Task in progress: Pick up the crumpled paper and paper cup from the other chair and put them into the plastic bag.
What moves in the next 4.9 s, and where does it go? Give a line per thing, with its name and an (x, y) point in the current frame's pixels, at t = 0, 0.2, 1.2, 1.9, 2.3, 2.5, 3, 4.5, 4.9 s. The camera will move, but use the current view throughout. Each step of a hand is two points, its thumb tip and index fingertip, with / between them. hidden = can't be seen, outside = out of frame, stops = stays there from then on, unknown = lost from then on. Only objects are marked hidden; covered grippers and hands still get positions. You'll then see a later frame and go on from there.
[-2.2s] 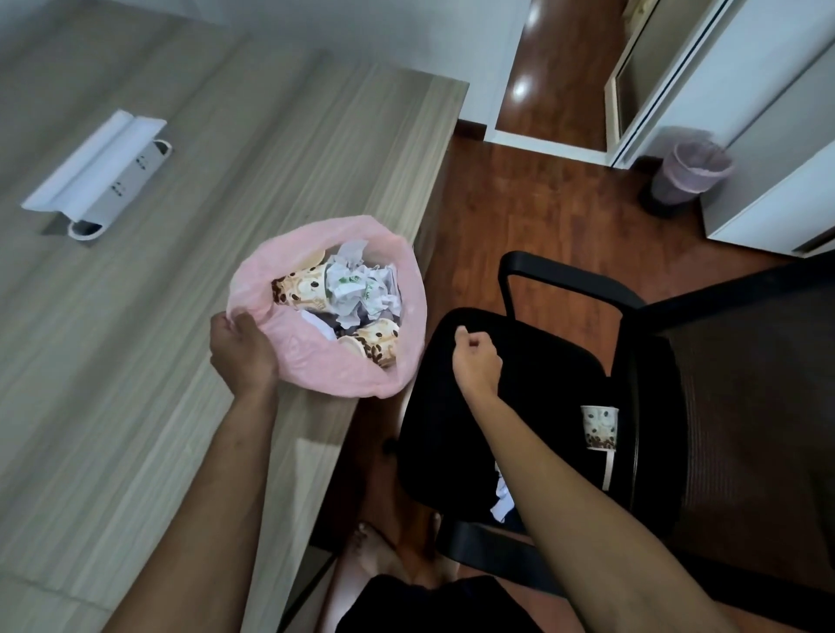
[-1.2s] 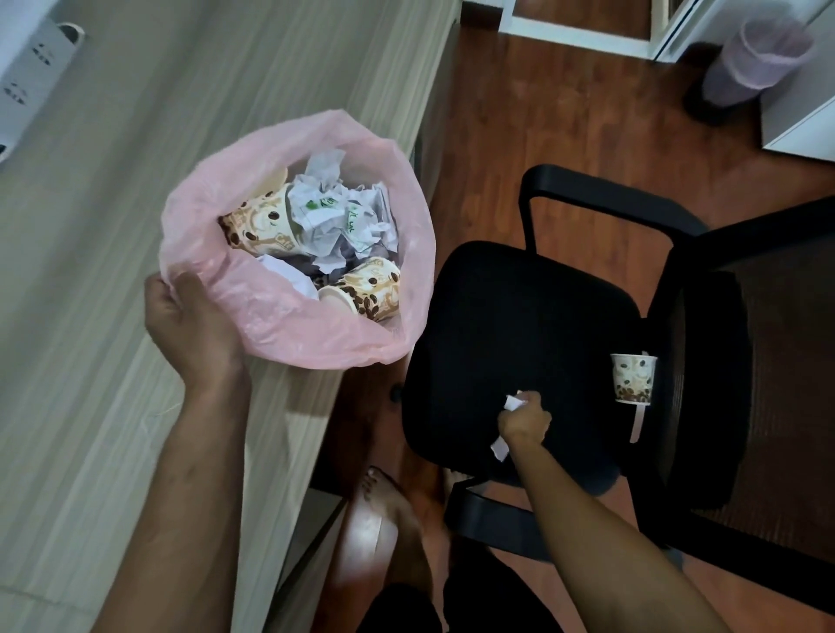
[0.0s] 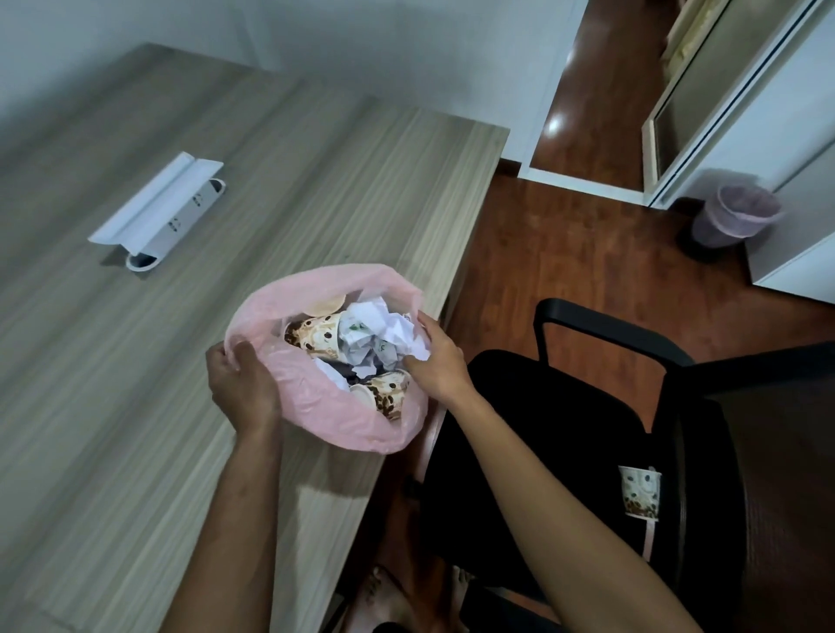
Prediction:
pink plastic bag: (329, 358) (327, 354) (328, 354) (340, 350) (320, 355) (320, 355) hidden (349, 362) (353, 364)
crumpled white paper: (399, 332) (391, 331) (332, 342) (357, 353) stops
coffee-bean patterned paper cup: (641, 492) (641, 492) (641, 492) (641, 492) (641, 492) (641, 492) (629, 476) (388, 308) (315, 338)
left hand: (234, 342)/(240, 349) (256, 323)/(233, 333) (257, 367)/(233, 342) (327, 323)/(270, 298) (547, 396)/(528, 356) (552, 444)/(532, 409) (548, 474)/(532, 441) (312, 320)/(254, 285) (240, 346)/(247, 355)
right hand: (401, 358)/(416, 314) (393, 357)/(411, 316) (352, 361)/(344, 345) (427, 354)/(424, 340) (583, 420)/(588, 412) (604, 464)/(623, 452) (611, 480)/(639, 453) (365, 301)/(405, 272) (297, 363)/(320, 310)

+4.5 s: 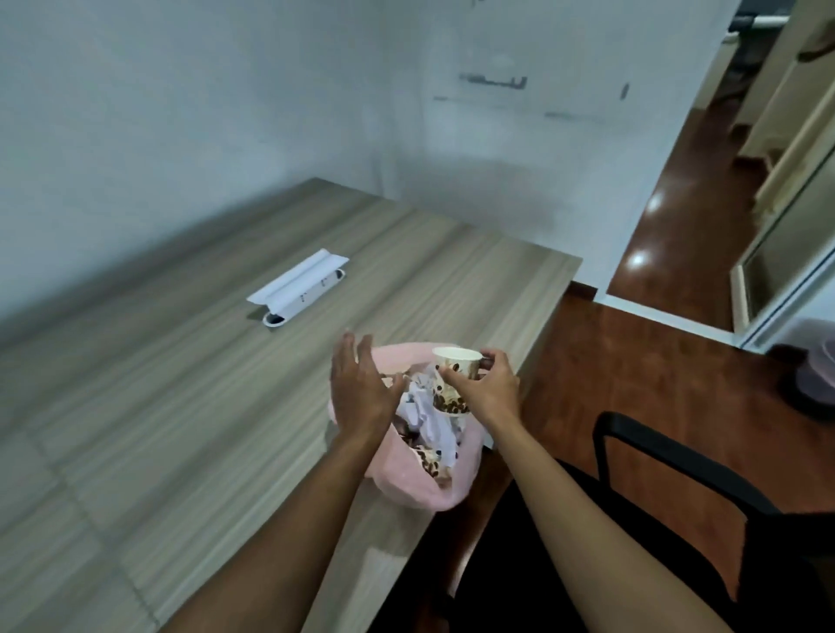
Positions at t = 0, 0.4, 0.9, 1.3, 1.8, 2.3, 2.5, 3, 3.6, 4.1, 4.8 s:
pink plastic bag: (411, 428) (413, 431) (396, 423) (377, 418) (324, 418) (333, 411) stops
coffee-bean patterned paper cup: (454, 380) (390, 396) (312, 407) stops
black office chair: (639, 561) (639, 561) (639, 561) (639, 561) (639, 561) (639, 561) (639, 561) (639, 561) outside outside outside
left hand: (395, 376)/(360, 342) (337, 387)/(339, 396) (321, 371)/(328, 380) (286, 371)/(295, 375) (232, 382)/(224, 394) (292, 366)/(246, 357) (359, 381)/(316, 368) (819, 596)/(684, 519) outside outside outside
right hand: (438, 368)/(472, 353) (375, 409)/(400, 372) (438, 380)/(457, 364) (440, 391)/(434, 390) (401, 381)/(393, 375) (421, 387)/(427, 385) (479, 406)/(482, 413) (799, 512)/(794, 519) outside outside (774, 523)/(807, 474)

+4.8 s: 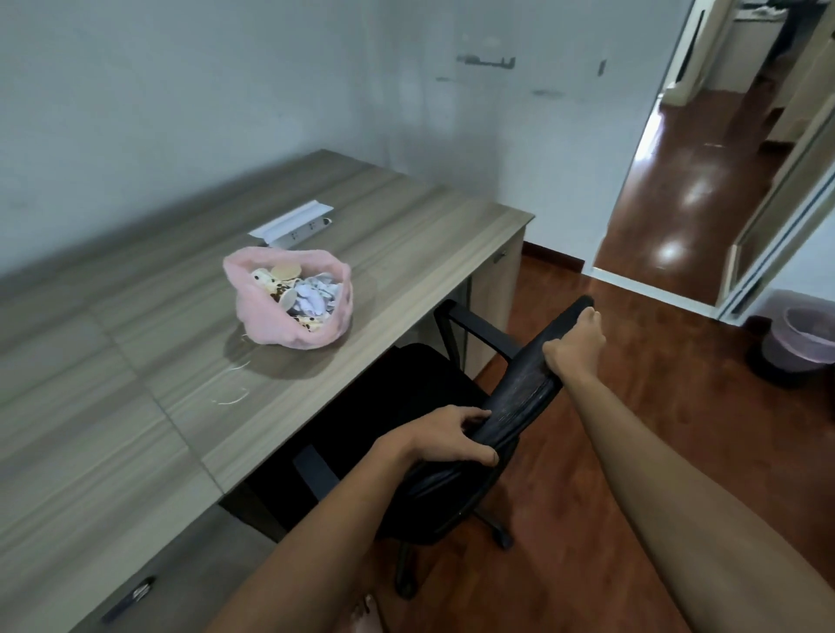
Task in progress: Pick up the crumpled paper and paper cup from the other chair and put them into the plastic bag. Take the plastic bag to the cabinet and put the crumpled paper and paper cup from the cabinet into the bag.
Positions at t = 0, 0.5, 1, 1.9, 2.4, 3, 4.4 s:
pink plastic bag: (291, 298) (291, 298) (291, 298) (291, 298) (291, 298) (289, 296) (748, 245)
black office chair: (457, 418) (405, 381) (405, 370) (421, 356) (394, 363) (394, 363) hidden
left hand: (493, 458)/(486, 413) (421, 404)/(423, 375) (424, 395)/(417, 379) (454, 367)/(446, 341) (364, 303)/(350, 293) (249, 260)/(237, 278) (683, 160)/(684, 166)
right hand: (547, 345)/(579, 319) (470, 309)/(506, 276) (478, 307)/(510, 275) (483, 295)/(518, 264) (381, 275)/(410, 253) (334, 282)/(350, 287) outside

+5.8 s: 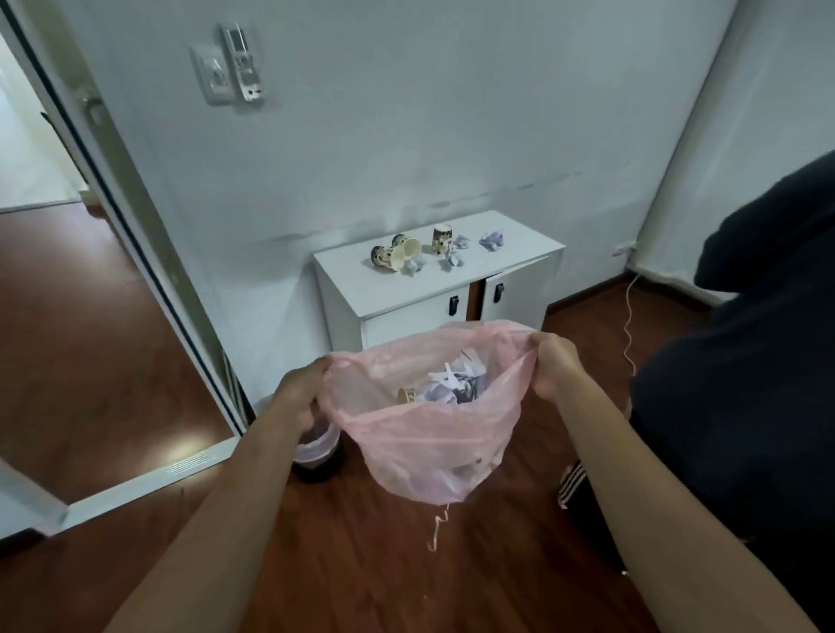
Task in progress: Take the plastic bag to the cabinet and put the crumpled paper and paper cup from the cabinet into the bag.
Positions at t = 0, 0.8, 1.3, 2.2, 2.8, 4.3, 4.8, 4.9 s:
pink plastic bag: (431, 410) (377, 258) (371, 233) (372, 244) (366, 237) (356, 242) stops
coffee-bean patterned paper cup: (386, 257) hidden hidden (398, 213) (361, 179) (358, 146) stops
coffee-bean patterned paper cup: (406, 245) (406, 245) hidden hidden hidden (386, 226) (359, 181) (354, 187)
left hand: (339, 353)/(341, 365) (319, 238)/(324, 239) (307, 210)/(308, 213) (296, 227)/(307, 222) (300, 212)/(305, 205) (284, 210)/(289, 210) (304, 195)/(309, 191) (308, 196)/(313, 191)
right hand: (524, 342)/(516, 337) (436, 227)/(432, 226) (428, 203)/(421, 206) (399, 231)/(398, 226) (370, 221)/(355, 208) (380, 237)/(381, 229) (361, 219)/(355, 202) (356, 227)/(350, 210)

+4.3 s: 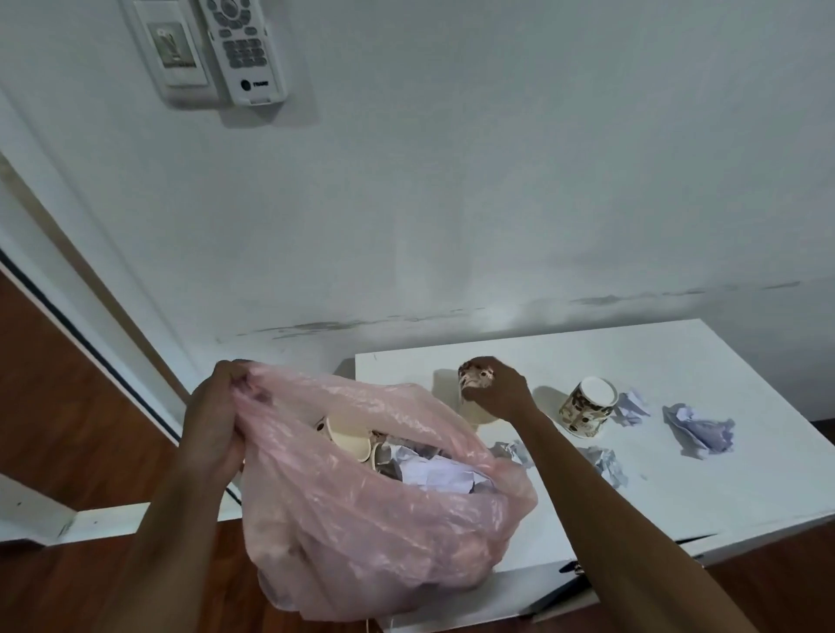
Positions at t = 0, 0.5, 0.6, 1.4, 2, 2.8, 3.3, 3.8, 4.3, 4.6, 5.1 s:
pink plastic bag: (378, 493) (386, 483) (377, 483) (394, 475) (453, 444) (430, 453) (442, 452) (440, 449) (437, 450) (442, 450) (444, 453)
coffee-bean patterned paper cup: (478, 389) (407, 404) (393, 411) (534, 418) stops
crumpled white paper: (511, 454) (511, 454) (511, 454) (511, 454) (581, 410) (434, 393) (432, 391) (432, 391) hidden hidden hidden
crumpled white paper: (604, 466) (604, 466) (604, 466) (604, 466) (604, 466) (604, 466) (600, 477) (554, 394) (429, 380) (440, 385) (440, 385)
left hand: (249, 370)/(260, 371) (305, 335)/(318, 329) (314, 338)/(327, 328) (337, 316)/(347, 311) (441, 276)/(455, 276) (395, 330)/(406, 300) (418, 330)/(429, 310) stops
right hand: (463, 394)/(471, 367) (404, 445)/(408, 383) (390, 451)/(394, 389) (485, 396)/(480, 401) (544, 430)/(558, 403) (441, 412)/(420, 373) (578, 450)/(591, 423) (519, 402)/(560, 378) (425, 397)/(418, 385) (487, 366)/(479, 348) (576, 391)/(581, 370)

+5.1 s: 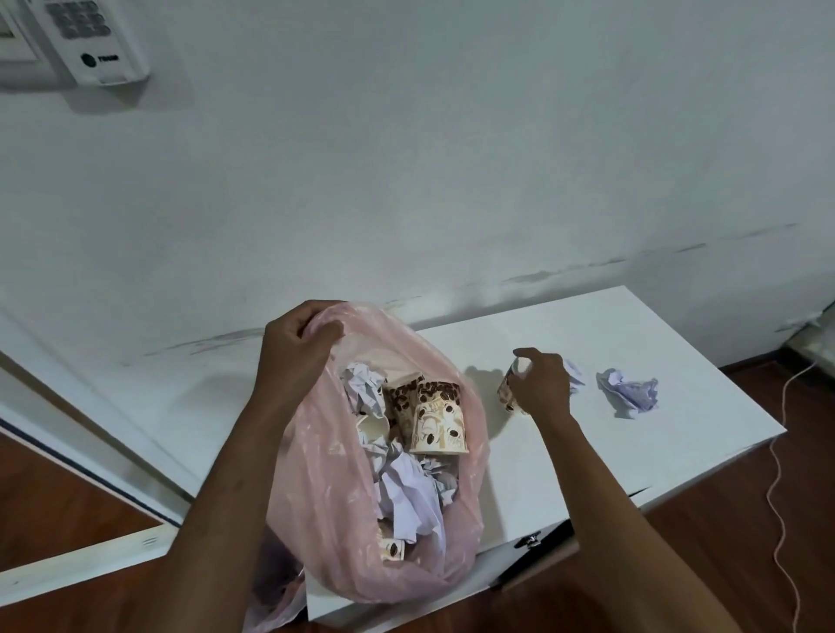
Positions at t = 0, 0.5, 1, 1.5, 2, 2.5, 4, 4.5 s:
pink plastic bag: (378, 457) (369, 463) (381, 452) (418, 434) (441, 417) (419, 426) (457, 422) (458, 417)
coffee-bean patterned paper cup: (517, 385) (417, 366) (378, 377) (426, 387) stops
small crumpled lavender paper: (573, 375) (573, 375) (573, 375) (573, 375) (565, 359) (555, 337) (486, 363) (486, 363)
crumpled lavender paper: (630, 393) (630, 393) (630, 393) (630, 393) (630, 393) (630, 393) (630, 393) (587, 358)
left hand: (337, 329)/(349, 305) (321, 325)/(336, 307) (370, 302)/(385, 294) (428, 269)/(443, 259) (453, 278)/(465, 266) (406, 291)/(418, 276) (491, 289)/(505, 283) (480, 283)/(492, 276)
right hand: (513, 370)/(517, 349) (432, 373)/(456, 332) (369, 401)/(377, 366) (467, 348)/(463, 339) (549, 383)/(552, 358) (535, 320)/(553, 319) (581, 383)/(598, 361) (580, 366)/(583, 344)

